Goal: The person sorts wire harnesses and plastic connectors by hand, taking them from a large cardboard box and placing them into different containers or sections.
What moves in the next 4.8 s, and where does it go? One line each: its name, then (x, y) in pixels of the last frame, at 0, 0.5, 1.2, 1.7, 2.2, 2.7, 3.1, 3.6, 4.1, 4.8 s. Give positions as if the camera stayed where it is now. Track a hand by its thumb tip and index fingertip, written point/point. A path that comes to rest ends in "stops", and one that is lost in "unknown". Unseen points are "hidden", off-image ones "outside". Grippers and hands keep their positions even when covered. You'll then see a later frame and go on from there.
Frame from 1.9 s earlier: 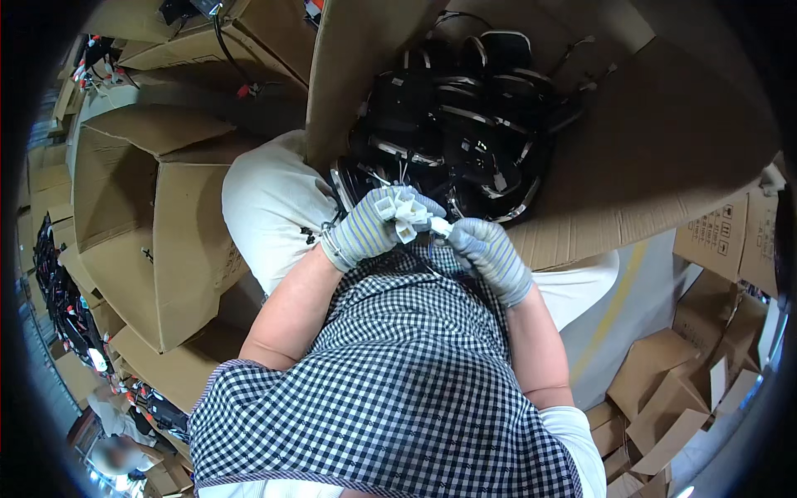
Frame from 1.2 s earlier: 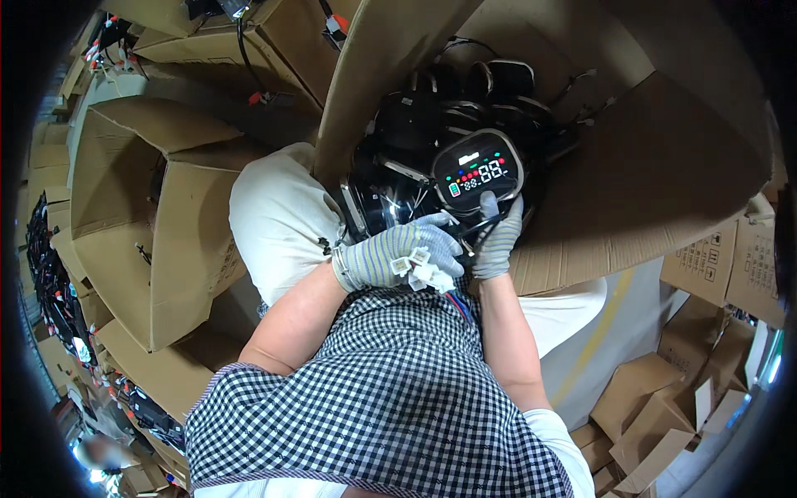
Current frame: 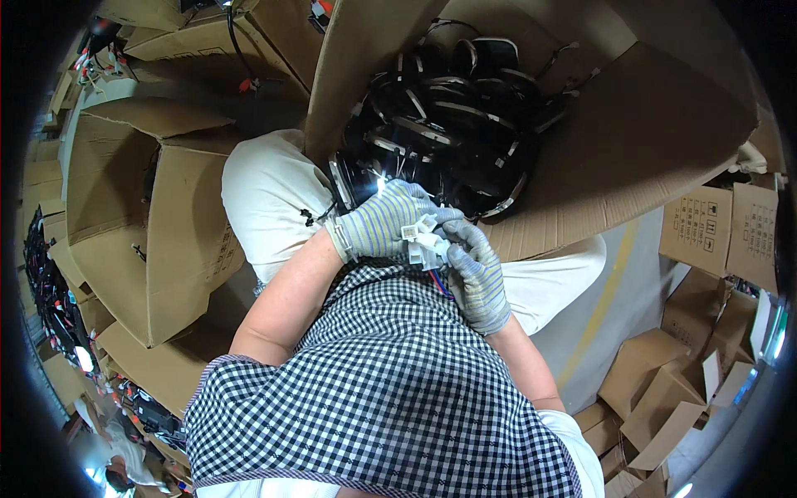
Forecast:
bundle of display harnesses with white connectors: (421, 240) (404, 205) (404, 201) (416, 232) (401, 230) (394, 124) (404, 124) (400, 138) (400, 135) (428, 164)
white test plug with coloured wires: (436, 255) (466, 233) (448, 214) (436, 238) (431, 242) (511, 174) (511, 174) (511, 174) (511, 174) (524, 181)
black chrome-rimmed display unit: (486, 168) (486, 168) (486, 168) (488, 163) (475, 146) hidden hidden hidden hidden hidden
black chrome-rimmed display unit: hidden hidden hidden hidden hidden (524, 83) (525, 81) (525, 80) (505, 107) (495, 131)
left hand: (437, 248)/(458, 224) (427, 232)/(438, 210) (426, 221)/(433, 201) (422, 247)/(437, 231) (419, 243)/(432, 222) (440, 139)/(447, 139) (447, 139)/(457, 133) (447, 142)/(456, 169) (421, 148)/(428, 136) (440, 188)/(460, 168)
right hand: (458, 245)/(447, 226) (469, 236)/(459, 216) (457, 213)/(457, 181) (502, 184)/(503, 176) (441, 246)/(430, 232) (549, 104)/(547, 101) (533, 102)/(532, 97) (529, 88)/(526, 92) (491, 152)/(488, 142) (534, 186)/(510, 183)

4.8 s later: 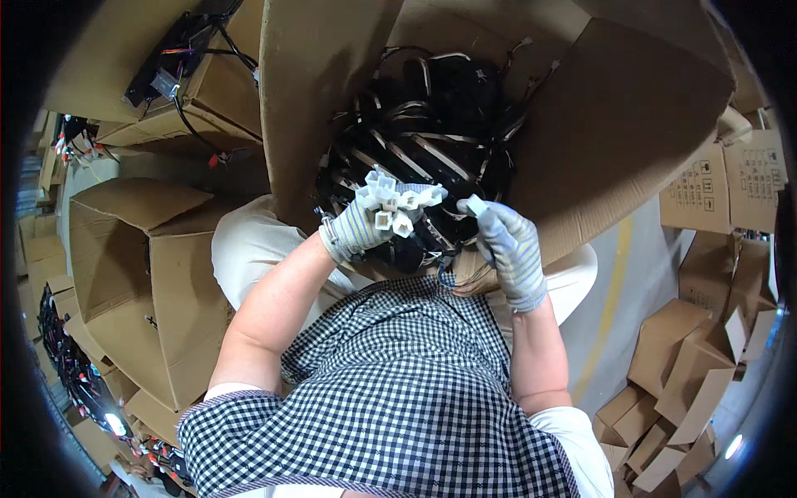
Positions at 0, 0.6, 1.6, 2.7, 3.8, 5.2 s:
bundle of display harnesses with white connectors: (392, 205) (402, 258) (336, 190) (390, 193) (418, 237) (422, 220)
white test plug with coloured wires: (476, 207) (444, 233) hidden hidden (448, 246) hidden
black chrome-rimmed display unit: hidden (488, 87) (489, 87) (453, 135) (426, 115) (373, 123)
left hand: (408, 225)/(423, 203) (415, 230)/(440, 217) (382, 184)/(390, 183) (413, 205)/(427, 181) (429, 265)/(448, 245) (434, 244)/(446, 222)
right hand: (487, 208)/(468, 209) (461, 231)/(451, 258) (472, 93)/(467, 93) (423, 204)/(421, 196) (399, 141)/(402, 117) (481, 82)/(473, 79)

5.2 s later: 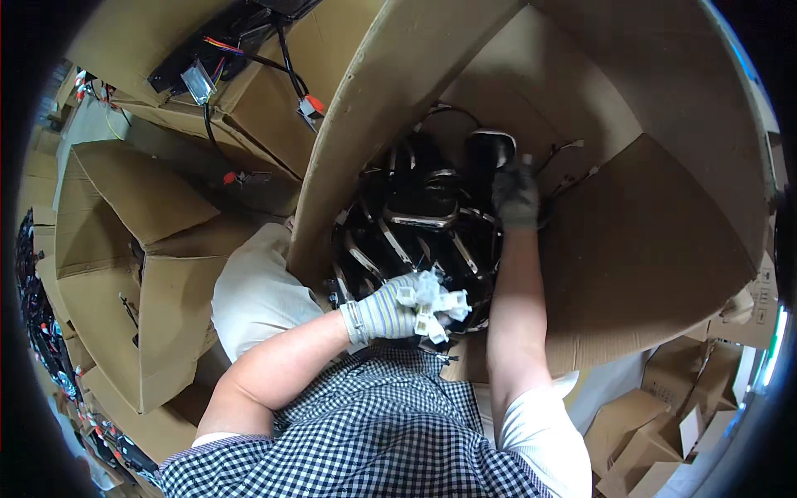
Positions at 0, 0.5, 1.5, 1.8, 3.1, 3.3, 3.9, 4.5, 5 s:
bundle of display harnesses with white connectors: (431, 305) (404, 275) (409, 278) (415, 291) (58, 336) (90, 291) (148, 338) stops
white test plug with coloured wires: hidden hidden (455, 288) (445, 308) (441, 338) (441, 341) (415, 297) (446, 301) (443, 294)
bunch of display cables with white connectors: hidden hidden hidden hidden hidden hidden hidden (559, 155) (542, 176)
left hand: (439, 332)/(454, 312) (400, 249)/(423, 240) (414, 278)/(428, 264) (414, 300)/(426, 286) unknown
right hand: (512, 165)/(505, 159) (471, 261)/(460, 254) (475, 299)/(474, 281) (462, 317)/(455, 299) (444, 344)/(440, 331) (440, 346)/(439, 333) (426, 306)/(429, 299) (438, 325)/(438, 322) (444, 320)/(435, 309)

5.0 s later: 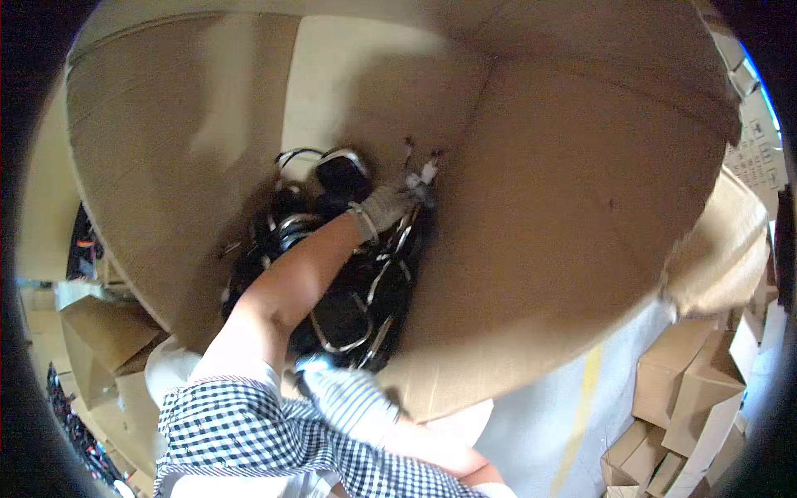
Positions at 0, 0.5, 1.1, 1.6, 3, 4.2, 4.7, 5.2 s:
white test plug with coloured wires: (309, 366) (290, 364) (287, 402) (294, 404) (314, 396) hidden hidden hidden
bunch of display cables with white connectors: (421, 177) (250, 361) (277, 398) (277, 406) (296, 381) (287, 391) (314, 410) (240, 384)
black chrome-rimmed display unit: hidden (292, 345) (255, 371) (255, 371) (255, 371) (255, 371) hidden hidden
black chrome-rimmed display unit: hidden (197, 321) (180, 371) stops
black chrome-rimmed display unit: hidden hidden hidden hidden hidden hidden (248, 275) (164, 368)
left hand: (414, 188)/(422, 178) (259, 366)/(262, 349) (283, 398)/(286, 385) (286, 410)/(289, 395) (299, 394)/(301, 364) (298, 404)/(302, 383) (315, 415)/(333, 405) (236, 383)/(257, 353)
right hand: (314, 392)/(306, 382) (295, 378)/(295, 375) (292, 408)/(302, 412) (300, 402)/(299, 402) (309, 410)/(312, 402) (260, 318)/(261, 318) (287, 272)/(288, 266) (289, 391)/(291, 387)

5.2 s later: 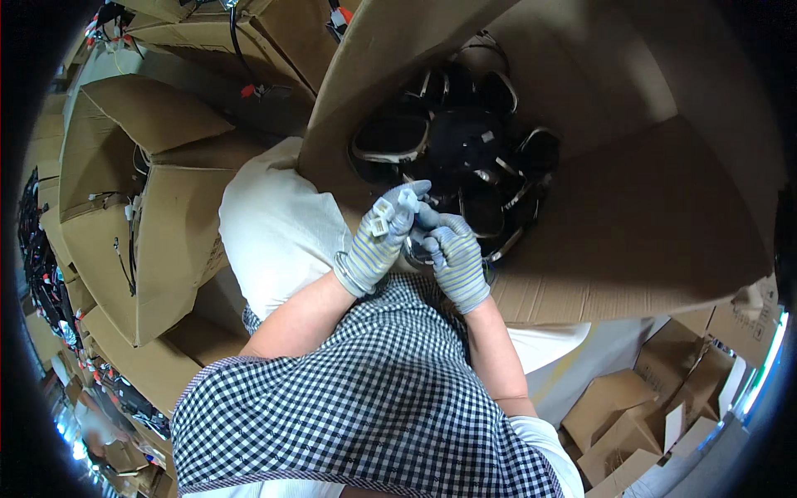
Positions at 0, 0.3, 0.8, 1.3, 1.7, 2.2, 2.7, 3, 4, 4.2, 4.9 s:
white test plug with coloured wires: hidden (461, 222) (451, 247) (430, 262) (441, 250) (427, 258) (467, 277) (467, 277) (387, 264) (404, 252) (431, 262)
bunch of display cables with white connectors: (392, 212) (402, 220) (409, 232) (417, 240) (428, 243) (420, 252) (402, 232) (414, 232) (404, 201) (405, 198) (414, 299)
black chrome-rimmed display unit: (467, 141) (464, 185) (464, 185) (464, 185) (463, 185) (384, 133) (384, 133) (384, 133) (399, 123) (408, 126) (408, 178)
black chrome-rimmed display unit: hidden hidden hidden hidden hidden hidden hidden hidden (442, 179) (451, 177) (468, 209)
left hand: (413, 206)/(424, 188) (427, 220)/(434, 203) (429, 233)/(435, 234) (421, 251)/(420, 248) (434, 269)/(439, 249) (419, 262)/(423, 245) (417, 229)/(425, 223) (435, 232)/(442, 222) (411, 203)/(419, 196) (416, 202)/(426, 185) (431, 295)/(455, 278)
right hand: (426, 239)/(429, 236) (473, 225)/(463, 235) (459, 249)/(448, 238) (443, 267)/(438, 258) (481, 202)/(495, 190) (433, 262)/(434, 249) (522, 193)/(519, 190) (531, 200)/(525, 199) (394, 268)/(387, 260) (414, 255)/(410, 250) (412, 232)/(411, 216)

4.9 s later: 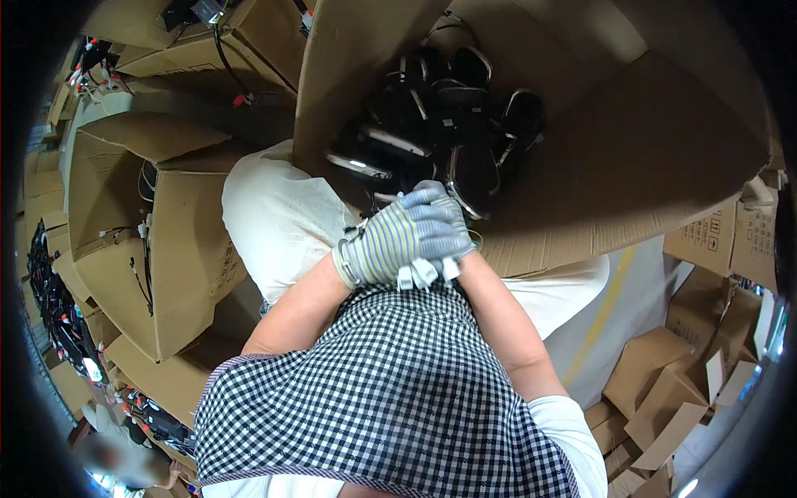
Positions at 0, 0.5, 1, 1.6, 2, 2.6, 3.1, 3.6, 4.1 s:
white test plug with coloured wires: (436, 230) (460, 232) (436, 253) (463, 240) (463, 240) (452, 210) (442, 184) (415, 242) (479, 173)
bunch of display cables with white connectors: (425, 271) (418, 233) (405, 238) (301, 164) (309, 187) (318, 172) (361, 180) (382, 242) (382, 218)
black chrome-rimmed display unit: (471, 178) (458, 182) (458, 182) (450, 190) (437, 201) hidden hidden hidden hidden
left hand: (442, 264)/(464, 243) (434, 239)/(439, 225) (415, 252)/(419, 245) (317, 164)/(344, 153) (322, 219)/(367, 175) (353, 164)/(374, 147) (380, 191)/(400, 174) (407, 253)/(412, 235) (387, 233)/(399, 223)
right hand: (417, 209)/(414, 193) (464, 237)/(458, 239) (437, 258)/(435, 256) (485, 178)/(488, 173) (457, 171)/(450, 164) (462, 147)/(453, 136) (442, 189)/(432, 203) (428, 242)/(424, 262) (482, 184)/(471, 193)

